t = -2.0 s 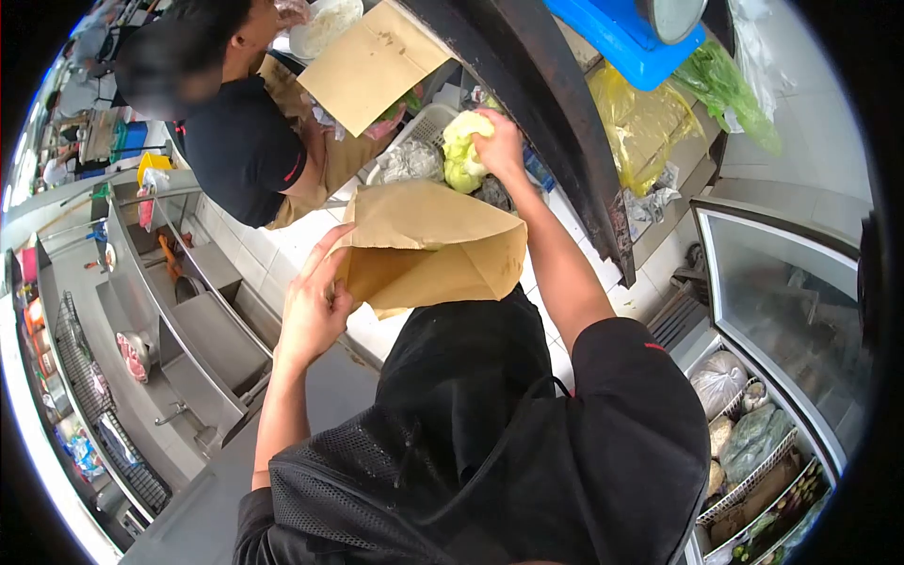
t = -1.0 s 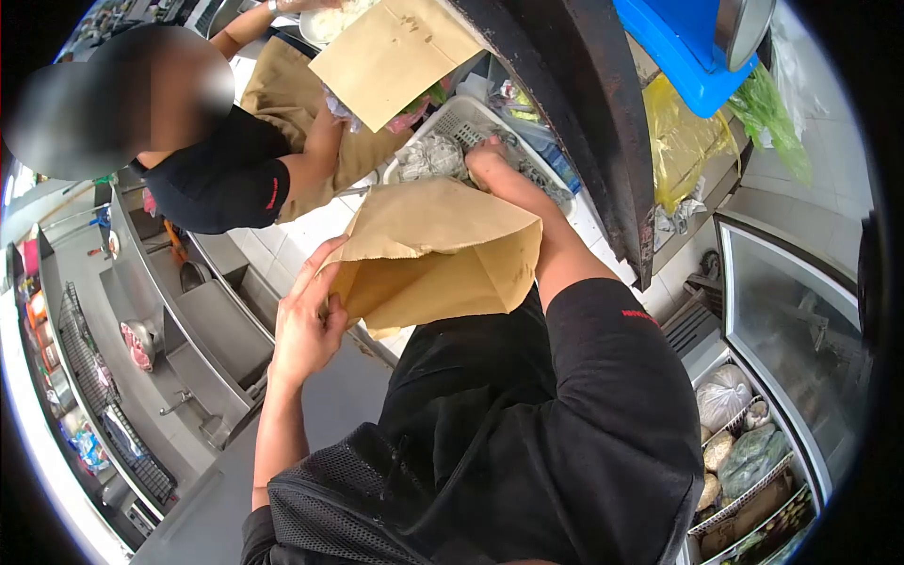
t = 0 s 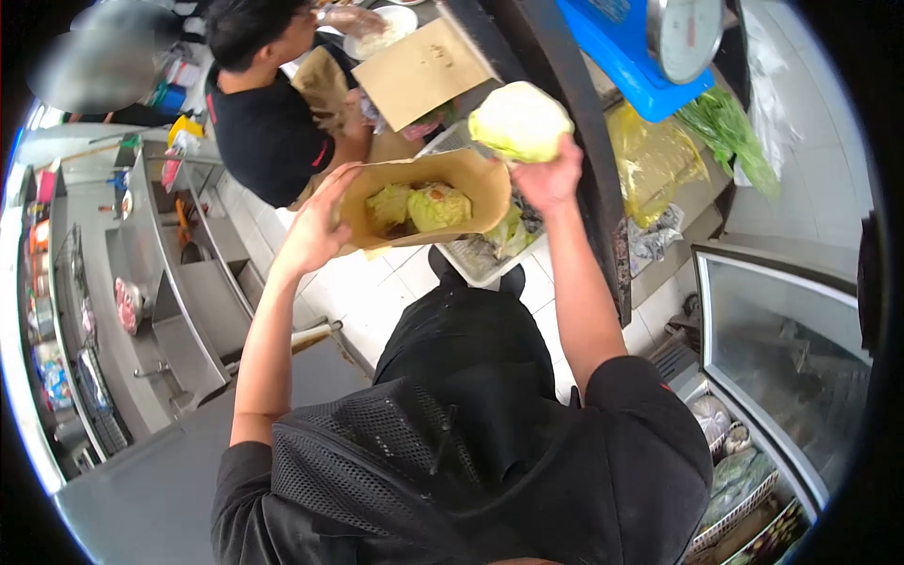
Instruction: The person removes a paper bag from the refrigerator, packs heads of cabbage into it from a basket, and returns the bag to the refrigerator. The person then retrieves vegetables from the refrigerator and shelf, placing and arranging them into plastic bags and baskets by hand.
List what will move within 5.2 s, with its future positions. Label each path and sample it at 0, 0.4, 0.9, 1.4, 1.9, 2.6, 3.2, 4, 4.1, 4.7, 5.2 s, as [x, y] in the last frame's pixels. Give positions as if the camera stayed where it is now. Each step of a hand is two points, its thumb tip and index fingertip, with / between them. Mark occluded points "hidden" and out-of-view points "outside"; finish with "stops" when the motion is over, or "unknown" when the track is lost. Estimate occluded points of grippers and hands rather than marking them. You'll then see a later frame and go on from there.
brown paper bag: [424, 202] [420, 198] [437, 215] [403, 243] [412, 231] [430, 215] [424, 198] [425, 200] [429, 197] [431, 200] [437, 172]
head of cabbage: [506, 226] [506, 226] [506, 226] [506, 226] [506, 226] [506, 226] [506, 226] [506, 226] [506, 226] [501, 256] [522, 252]
head of cabbage: [520, 123] [401, 206] [392, 229] [365, 253] [372, 231] [395, 213] [384, 206] [387, 210] [387, 209] [392, 205] [401, 185]
head of cabbage: hidden hidden hidden hidden [452, 169] [457, 171] [468, 125] [422, 211] [429, 205] [446, 186] [455, 168]
crumpled newspaper: [431, 168] [431, 168] [431, 168] [431, 174] [477, 160] [513, 159] [513, 159] [513, 159] hidden hidden hidden
crumpled newspaper: [480, 251] [480, 251] [480, 251] [480, 251] [480, 251] [480, 251] [480, 251] [480, 251] [480, 251] [480, 251] [487, 232]
left hand: [338, 223]/[358, 163] [359, 213]/[369, 157] [351, 253]/[354, 199] [312, 285]/[312, 235] [314, 256]/[320, 208] [344, 238]/[358, 187] [346, 220]/[355, 162] [359, 215]/[365, 161] [361, 214]/[368, 161] [364, 204]/[372, 164] [359, 195]/[374, 152]
right hand: [568, 132]/[517, 104] [417, 190]/[416, 147] [479, 167]/[481, 160] [435, 189]/[442, 151] [486, 159]/[497, 156] [460, 178]/[458, 144] [469, 131]/[498, 96] [446, 193]/[428, 181] [443, 184]/[425, 173] [484, 239]/[472, 232] [446, 222]/[441, 206]

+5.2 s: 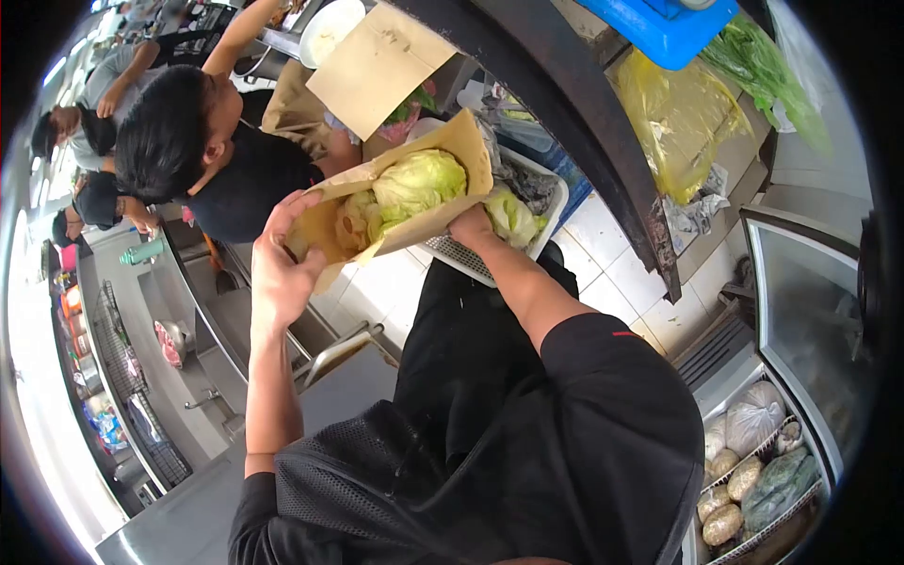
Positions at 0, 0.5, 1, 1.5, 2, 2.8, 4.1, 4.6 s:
brown paper bag: [395, 195] [411, 156] [495, 190] [543, 189] [531, 189] [540, 188] [537, 197] [494, 217]
head of cabbage: [511, 220] [511, 220] [511, 220] [511, 220] [511, 220] [511, 220] [508, 242] [558, 190]
head of cabbage: [359, 220] [379, 174] [437, 186] hidden hidden hidden [491, 175] hidden
head of cabbage: [420, 184] [448, 137] [512, 193] [528, 186] [526, 187] [539, 180] [547, 193] hidden
crumpled newspaper: [482, 212] [491, 216] [517, 253] [540, 243] [542, 236] [450, 238] [450, 229] [450, 229]
left hand: [308, 247]/[314, 194] [315, 192]/[327, 139] [397, 174]/[427, 130] [467, 187]/[498, 149] [461, 177]/[483, 134] [475, 170]/[503, 133] [477, 183]/[507, 138] [496, 186]/[524, 138]
right hand: [456, 222]/[448, 204] [491, 213]/[483, 178] [535, 250]/[518, 237] [559, 253]/[554, 222] [556, 232]/[548, 215] [470, 240]/[458, 220] [512, 250]/[532, 219] [591, 205]/[612, 165]

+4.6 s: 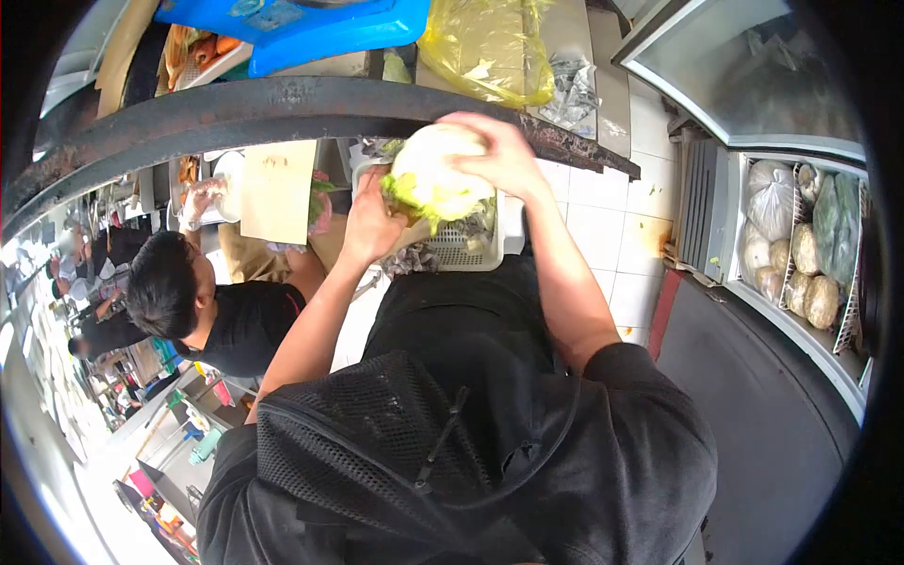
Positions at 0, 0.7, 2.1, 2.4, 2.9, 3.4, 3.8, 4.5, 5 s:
brown paper bag: [410, 226] [425, 200] [376, 223] [399, 213] [402, 211] [410, 208] [421, 203] [404, 210] [348, 196]
head of cabbage: [438, 174] [418, 193] [310, 251] hidden hidden hidden hidden hidden hidden
left hand: [394, 206]/[386, 162] [389, 203]/[391, 177] [325, 246]/[347, 215] [389, 225]/[349, 190] [408, 207]/[397, 174] [417, 199]/[411, 184] [397, 201]/[397, 193] [379, 210]/[363, 212] [237, 167]/[259, 167]
right hand: [452, 164]/[445, 127] [442, 187]/[438, 138] [356, 244]/[367, 224] [367, 214]/[371, 195] [426, 187]/[421, 173] [452, 174]/[466, 158] [466, 199]/[447, 211] [460, 209]/[428, 199] [474, 174]/[430, 171]

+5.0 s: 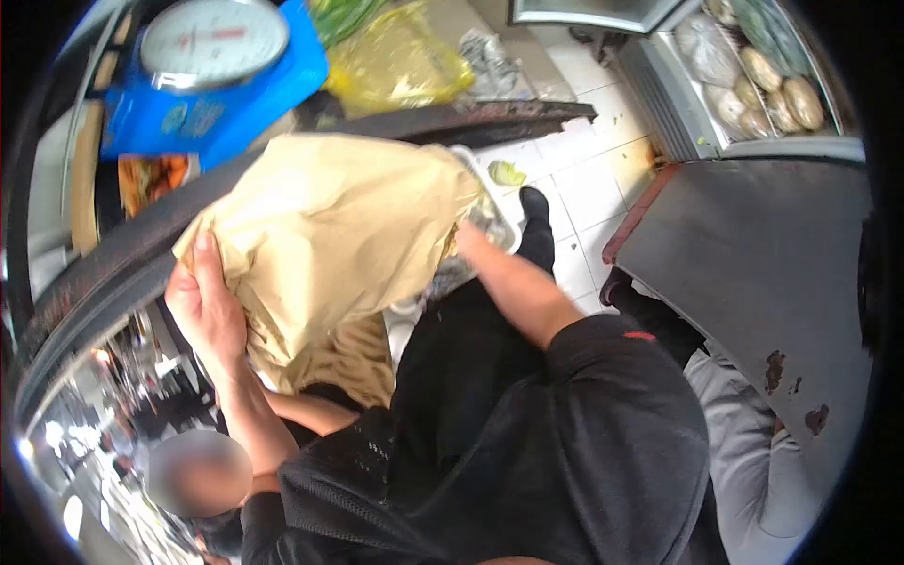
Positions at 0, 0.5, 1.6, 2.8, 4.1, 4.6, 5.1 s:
brown paper bag: [332, 240] [613, 80] hidden hidden hidden hidden hidden
crumpled newspaper: hidden hidden hidden hidden [436, 281] [431, 203] [408, 221]
loose cabbage leaf: [506, 174] [506, 174] [506, 174] [506, 174] [506, 174] [506, 174] [544, 204]
left hand: [209, 234]/[230, 231] outside unknown
right hand: [441, 176]/[403, 195] [692, 127]/[652, 105] unknown

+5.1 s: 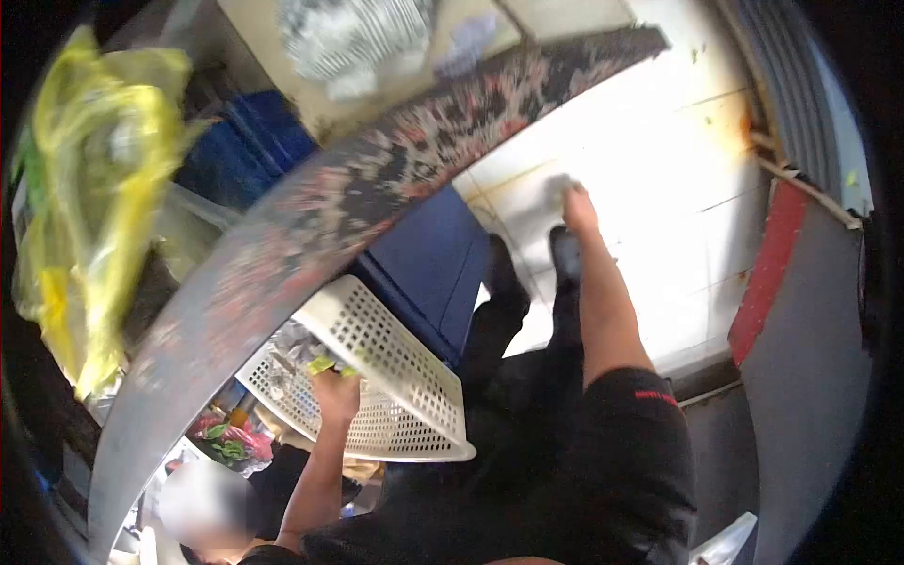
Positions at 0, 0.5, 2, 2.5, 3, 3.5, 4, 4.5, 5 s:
crumpled newspaper: [299, 346] [328, 317] [328, 317] [328, 317] hidden hidden hidden hidden hidden
crumpled newspaper: [353, 35] outside hidden hidden hidden hidden hidden hidden hidden
loose cabbage leaf: [568, 191] [234, 21] hidden hidden hidden hidden hidden hidden hidden
loose cabbage leaf: hidden hidden hidden hidden hidden hidden [205, 373] [300, 313] hidden
yellow plastic bag: [99, 198] [99, 198] [104, 255] [258, 486] [297, 382] [297, 391] stops
left hand: [356, 363]/[329, 338] [350, 372]/[284, 346] [397, 440]/[387, 430] [228, 536]/[221, 492] [262, 401]/[249, 393] [208, 273]/[195, 255] [181, 369]/[173, 361] [370, 335]/[355, 327] [307, 408]/[298, 393]
right hand: [558, 194]/[559, 180] [278, 20]/outside [118, 350]/[92, 299] [287, 558]/[254, 532] [369, 550]/[320, 421] [587, 516]/[594, 486] [475, 501]/[474, 476] [413, 379]/[428, 357] [724, 438]/[741, 386]

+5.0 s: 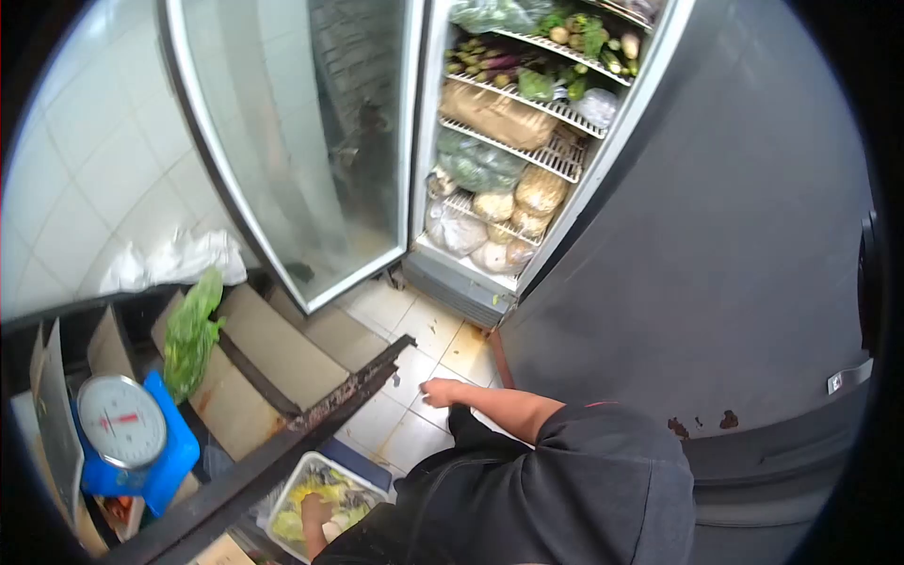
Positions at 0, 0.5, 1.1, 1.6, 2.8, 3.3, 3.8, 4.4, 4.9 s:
bag of green beans: [535, 86] [535, 86] [535, 86] [538, 80] [565, 142] [561, 136] [561, 136] [561, 136] [557, 154]
left hand: [327, 496]/[321, 498] [447, 313]/[440, 310] [423, 278]/[418, 273] [550, 93]/[537, 72] [573, 158]/[573, 140] [559, 77]/[555, 65] [542, 83]/[544, 78] [520, 95]/[518, 94] [444, 299]/[440, 301]
right hand: [423, 398]/[425, 392] [514, 270]/[514, 271] [596, 282]/[593, 282] [629, 276]/[625, 279] [577, 101]/[594, 81] [563, 99]/[576, 71] [567, 99]/[584, 75] [564, 109]/[570, 108] [545, 167]/[555, 152]

